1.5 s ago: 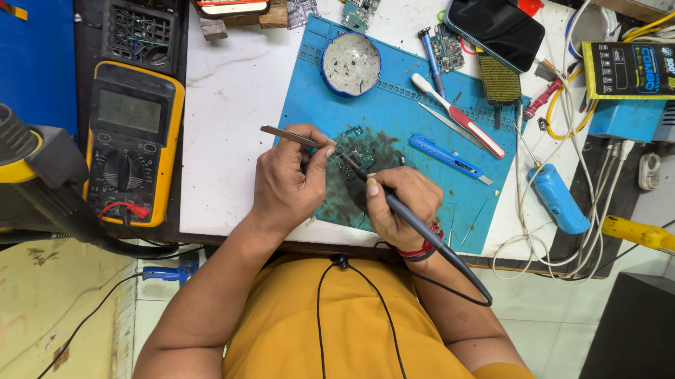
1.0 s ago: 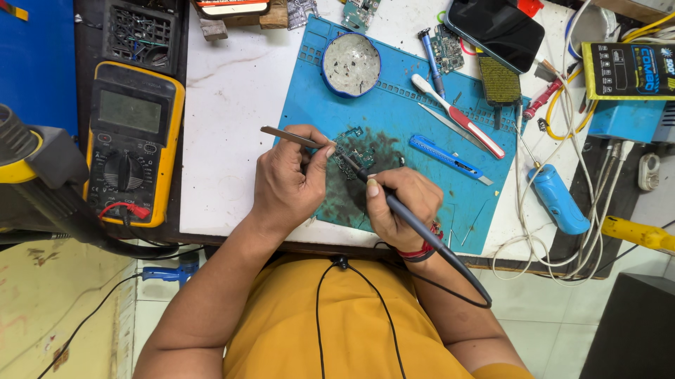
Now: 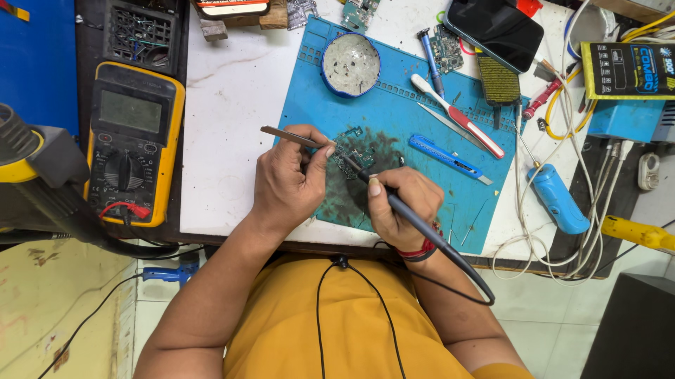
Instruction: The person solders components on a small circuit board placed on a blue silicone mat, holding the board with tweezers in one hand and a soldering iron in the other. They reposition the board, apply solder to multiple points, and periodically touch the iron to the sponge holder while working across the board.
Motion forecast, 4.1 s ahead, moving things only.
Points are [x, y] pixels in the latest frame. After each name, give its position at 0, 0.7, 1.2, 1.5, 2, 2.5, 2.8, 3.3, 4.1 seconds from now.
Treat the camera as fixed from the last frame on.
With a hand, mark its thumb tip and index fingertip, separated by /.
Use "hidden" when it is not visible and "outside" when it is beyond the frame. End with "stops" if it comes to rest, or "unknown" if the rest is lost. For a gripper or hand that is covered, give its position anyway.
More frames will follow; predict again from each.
grey-handled soldering iron: [403, 208] [414, 201] [411, 201] [411, 201] [417, 200] [414, 203] stops
dark metal tweezers: [299, 139] [294, 80] [295, 81] [299, 81] [271, 105] [294, 144] stops
left hand: [331, 146]/[321, 141] [333, 81]/[325, 78] [329, 79]/[322, 73] [331, 79]/[322, 76] [323, 99]/[311, 94] [328, 149]/[317, 144] stops
right hand: [374, 177]/[381, 182] [385, 170]/[389, 169] [382, 172]/[386, 169] [382, 173]/[386, 170] [388, 169]/[391, 166] [384, 171]/[387, 175] stops

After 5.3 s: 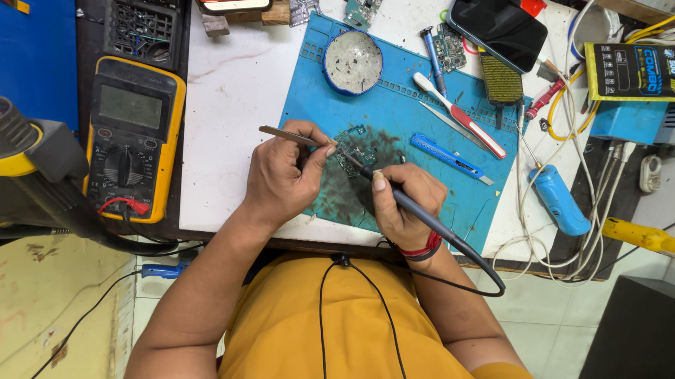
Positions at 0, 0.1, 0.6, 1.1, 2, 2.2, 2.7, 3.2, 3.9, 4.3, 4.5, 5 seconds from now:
grey-handled soldering iron: [409, 204] [410, 204] [412, 203] [410, 205] [407, 206] [406, 205] [405, 206] [407, 204] [405, 202] [410, 200] [406, 194] [379, 181]
dark metal tweezers: [298, 138] [300, 138] [298, 138] [298, 138] [296, 137] [296, 138] [292, 139] [293, 139] [293, 137] [293, 133] [270, 142] hidden
left hand: [332, 146]/[322, 141] [333, 146]/[321, 141] [333, 146]/[321, 141] [332, 146]/[320, 141] [331, 146]/[319, 141] [330, 146]/[320, 141] [328, 146]/[318, 141] [327, 148]/[318, 141] [328, 146]/[318, 141] [325, 145]/[315, 139] [312, 138]/[307, 129] outside
right hand: [379, 172]/[383, 178] [380, 172]/[384, 179] [381, 171]/[385, 178] [378, 173]/[384, 180] [376, 172]/[382, 178] [375, 173]/[381, 180] [375, 172]/[379, 179] [376, 171]/[382, 176] [375, 171]/[381, 177] [382, 167]/[386, 171] [380, 165]/[385, 158] [355, 174]/[366, 145]

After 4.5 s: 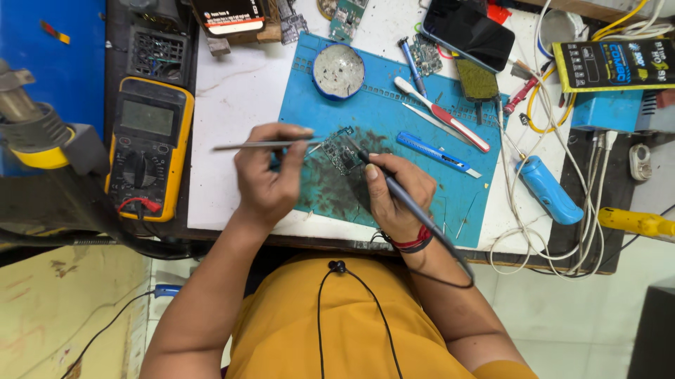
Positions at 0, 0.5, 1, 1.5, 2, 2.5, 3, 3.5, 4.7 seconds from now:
grey-handled soldering iron: [397, 189] [370, 179] [360, 183] [364, 180] [368, 177] [392, 187] [404, 206] stops
dark metal tweezers: [267, 144] hidden hidden hidden hidden [284, 149] [301, 158] stops
left hand: [304, 139]/[300, 132] outside/[305, 370] outside/[317, 377] outside/[328, 357] [308, 372]/[346, 315] [312, 150]/[311, 134] [326, 155]/[324, 153] stops
right hand: [370, 164]/[374, 157] [348, 174]/[355, 144] [346, 184]/[346, 151] [347, 177]/[351, 147] [358, 173]/[359, 144] [370, 166]/[383, 148] [376, 179]/[378, 184] stops

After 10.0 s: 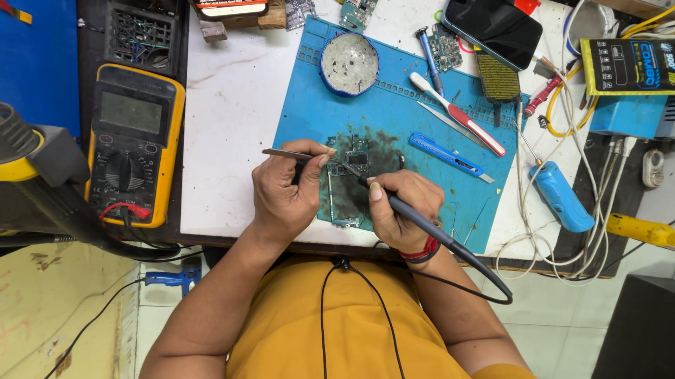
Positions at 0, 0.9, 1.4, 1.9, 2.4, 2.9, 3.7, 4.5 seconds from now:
grey-handled soldering iron: [407, 211] [407, 211] [406, 212] [408, 212] [412, 211] [371, 179] [386, 190] [373, 185]
dark metal tweezers: [301, 156] [299, 156] [300, 156] [300, 156] [301, 156] [300, 155] [286, 156] [290, 156]
right hand: [373, 182]/[376, 184] [375, 182]/[378, 185] [375, 182]/[377, 183] [377, 183]/[379, 186] [385, 179]/[382, 171] [330, 187]/[366, 141] [368, 170]/[381, 145] [354, 173]/[364, 150]

